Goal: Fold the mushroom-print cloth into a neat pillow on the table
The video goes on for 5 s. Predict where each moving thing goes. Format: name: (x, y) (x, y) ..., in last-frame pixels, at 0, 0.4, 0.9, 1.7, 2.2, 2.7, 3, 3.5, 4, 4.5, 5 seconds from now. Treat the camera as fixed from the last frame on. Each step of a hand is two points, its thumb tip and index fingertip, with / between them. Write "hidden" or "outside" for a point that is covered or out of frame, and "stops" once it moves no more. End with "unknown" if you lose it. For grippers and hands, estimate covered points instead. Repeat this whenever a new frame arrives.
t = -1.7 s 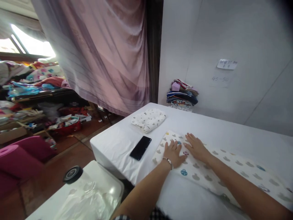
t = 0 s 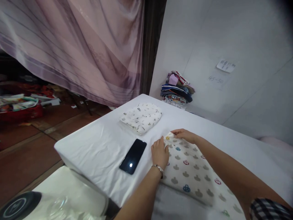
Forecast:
mushroom-print cloth: (204, 175) (203, 175) (203, 175) (201, 175) (201, 175) (201, 176) (201, 176) (201, 175) (206, 172) (211, 172) (213, 173)
left hand: (166, 146)/(163, 137) (166, 146)/(166, 144) (165, 143)/(164, 144) (166, 148)/(161, 146) (164, 144)/(162, 143) (163, 147)/(161, 146) stops
right hand: (174, 137)/(169, 134) (172, 134)/(170, 136) (172, 135)/(170, 137) (167, 135)/(166, 135) (168, 136)/(166, 132) (167, 135)/(166, 134) (167, 133)/(166, 132) (168, 131)/(167, 130) (165, 143)/(165, 134) (167, 156)/(166, 143) (170, 161)/(170, 148)

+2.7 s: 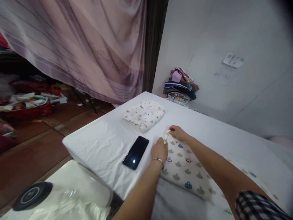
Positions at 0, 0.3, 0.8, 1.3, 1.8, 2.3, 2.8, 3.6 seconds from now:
mushroom-print cloth: (203, 174) (204, 174) (203, 173) (209, 170) (213, 170) (216, 172) (212, 170) (205, 170)
right hand: (170, 133)/(169, 131) (169, 131)/(168, 130) (170, 129)/(169, 127) (167, 140)/(168, 132) (169, 153)/(168, 141) (172, 158)/(173, 145) (181, 155)/(183, 144) (195, 152)/(198, 144)

